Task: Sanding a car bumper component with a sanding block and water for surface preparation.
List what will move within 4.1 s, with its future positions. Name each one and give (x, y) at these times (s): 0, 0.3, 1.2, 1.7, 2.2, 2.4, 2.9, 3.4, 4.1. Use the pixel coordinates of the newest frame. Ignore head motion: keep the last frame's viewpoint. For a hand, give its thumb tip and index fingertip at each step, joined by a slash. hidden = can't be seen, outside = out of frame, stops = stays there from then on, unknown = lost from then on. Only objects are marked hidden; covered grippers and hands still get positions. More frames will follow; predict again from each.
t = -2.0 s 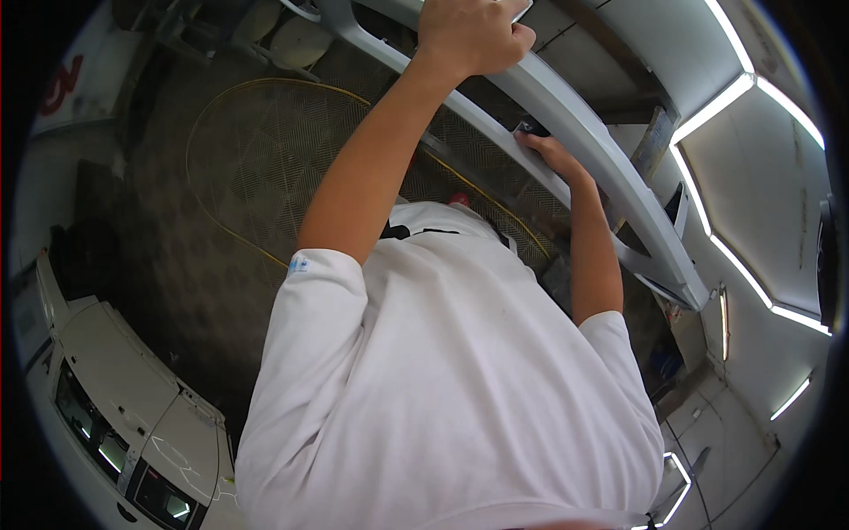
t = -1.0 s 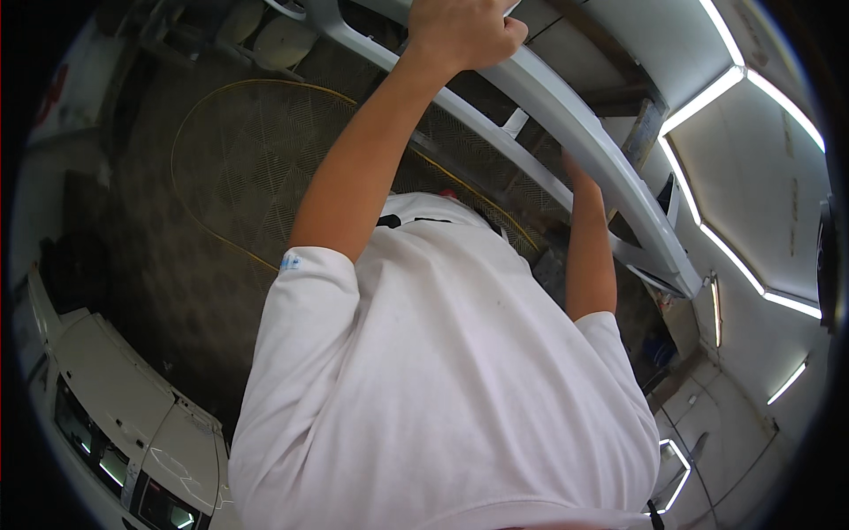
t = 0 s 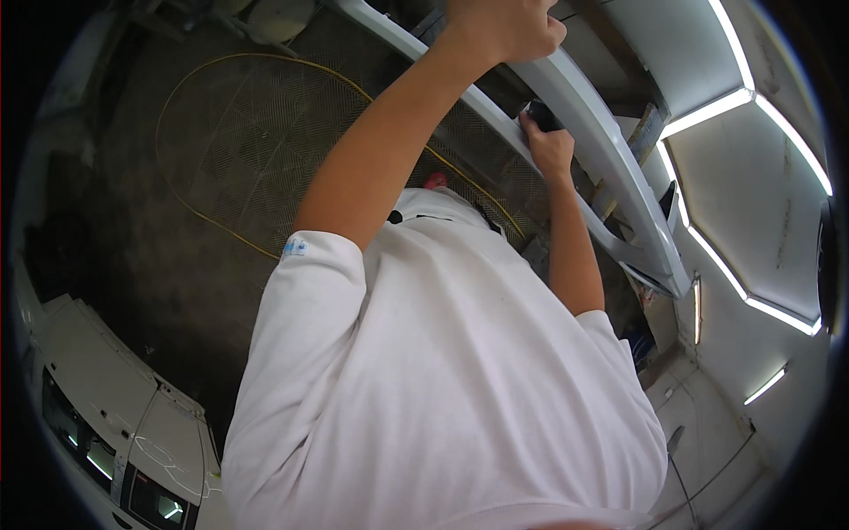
right hand: (524, 106)/(544, 102) (520, 108)/(538, 101) (522, 98)/(542, 111) (527, 104)/(538, 100) (529, 97)/(547, 94) (531, 97)/(547, 91) (537, 102)/(552, 101) (528, 102)/(549, 101) (520, 118)/(535, 117)

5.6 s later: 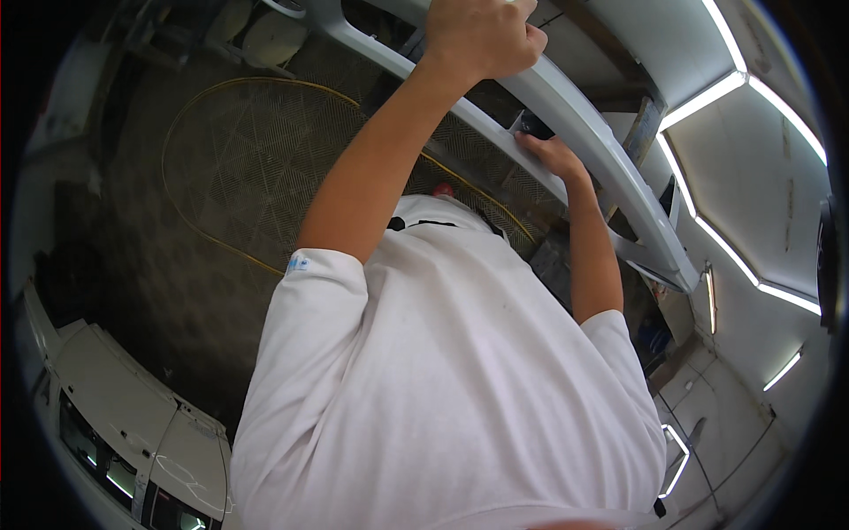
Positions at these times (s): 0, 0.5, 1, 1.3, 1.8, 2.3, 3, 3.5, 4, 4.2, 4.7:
gray car bumper panel: (553, 93) (553, 97) (554, 93) (553, 92) (550, 95) (555, 94) (550, 94) (553, 92) (558, 98) (560, 95) (567, 81)
black sanding block: (535, 126) (534, 130) (528, 120) (525, 119) (529, 124) (531, 125) (527, 127) (537, 117) (539, 126) (539, 119) (545, 109)
right hand: (517, 131)/(532, 119) (517, 136)/(532, 126) (505, 132)/(526, 120) (508, 132)/(525, 119) (509, 140)/(529, 123) (512, 136)/(528, 128) (509, 118)/(522, 113) (519, 112)/(531, 105) (521, 121)/(535, 116) (522, 119)/(535, 119) (523, 109)/(533, 108)

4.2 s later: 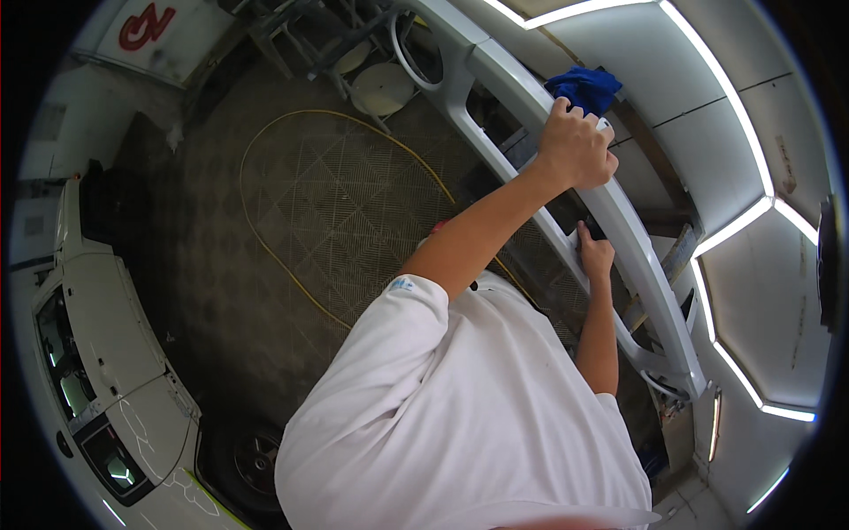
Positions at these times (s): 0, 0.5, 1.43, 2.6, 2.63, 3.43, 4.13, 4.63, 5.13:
gray car bumper panel: (614, 215) (622, 204) hidden (622, 208) (622, 207) (607, 211) (600, 223) stops
right hand: (579, 230)/(590, 233) (582, 222)/(590, 222) (589, 231)/(595, 230) (580, 227)/(588, 232) (581, 228)/(589, 233) (579, 229)/(593, 232) (581, 235)/(590, 228) (573, 236)/(580, 226) (562, 233)/(568, 227)

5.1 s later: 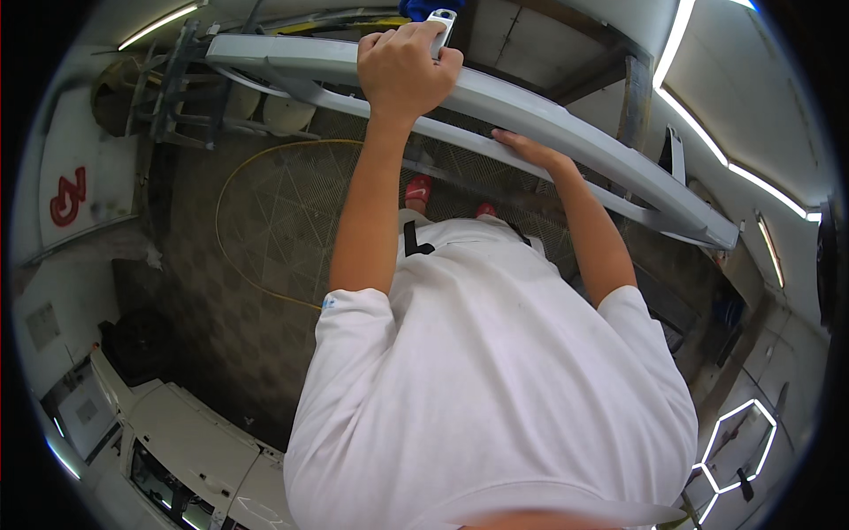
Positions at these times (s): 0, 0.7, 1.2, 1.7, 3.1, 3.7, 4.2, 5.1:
right hand: (497, 135)/(504, 126) (497, 139)/(504, 127) (505, 131)/(513, 117) (504, 130)/(505, 117) (498, 138)/(514, 118) (501, 140)/(506, 127) (504, 140)/(513, 130) (559, 128)/(566, 114)

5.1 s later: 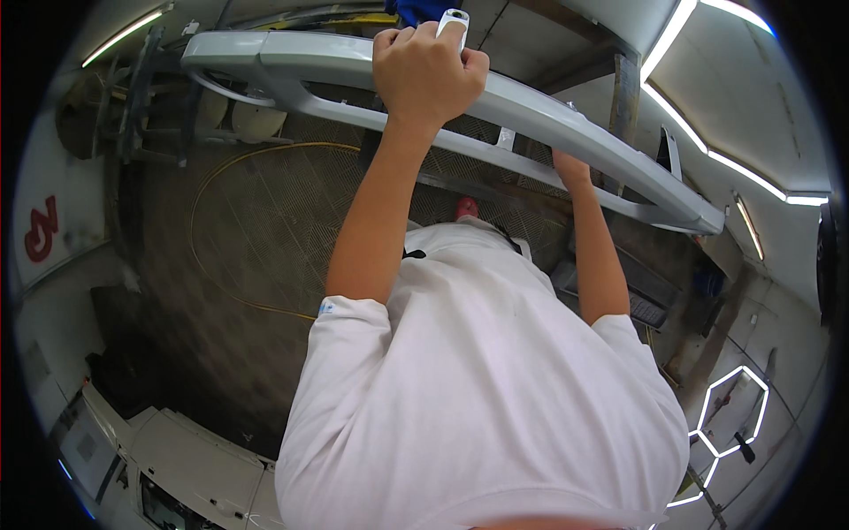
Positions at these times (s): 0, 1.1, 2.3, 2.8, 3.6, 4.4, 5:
gray car bumper panel: (517, 109) (486, 33) outside (517, 103) (518, 120) (521, 132) (517, 132)
black sanding block: hidden (499, 318) (477, 295) (536, 326) (613, 313) (632, 294) (623, 215)
left hand: (465, 51)/(454, 31) outside outside (422, 40)/(416, 19) (450, 60)/(448, 36) (431, 59)/(432, 35) (439, 67)/(443, 39)
right hand: (550, 126)/(556, 112) (497, 312)/(486, 313) (484, 288)/(473, 280) (537, 322)/(528, 323) (613, 306)/(604, 306) (629, 282)/(618, 293) (617, 212)/(637, 184)

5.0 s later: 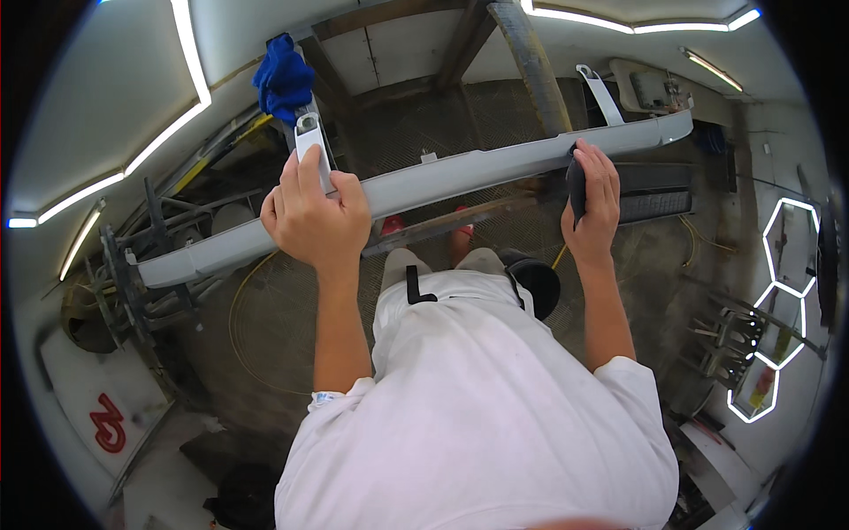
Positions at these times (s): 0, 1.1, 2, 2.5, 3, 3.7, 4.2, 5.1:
gray car bumper panel: (431, 182) (409, 188) (413, 185) (453, 173) (432, 153) (434, 152) (456, 157) (464, 160)
black sanding block: (577, 185) (541, 212) (509, 220) (581, 188) (544, 181) (607, 163) (599, 159) (638, 157)
left hand: (329, 173)/(316, 147) (343, 171)/(325, 146) (335, 172)/(321, 148) (328, 166)/(314, 140) (312, 155)/(298, 135) (303, 162)/(288, 141) (307, 165)/(292, 142) (314, 167)/(298, 143)
right hand: (570, 183)/(574, 149) (521, 195)/(519, 168) (504, 193)/(501, 172) (567, 174)/(575, 151) (558, 165)/(559, 138) (604, 148)/(608, 127) (613, 152)/(621, 124) (637, 160)/(641, 133)

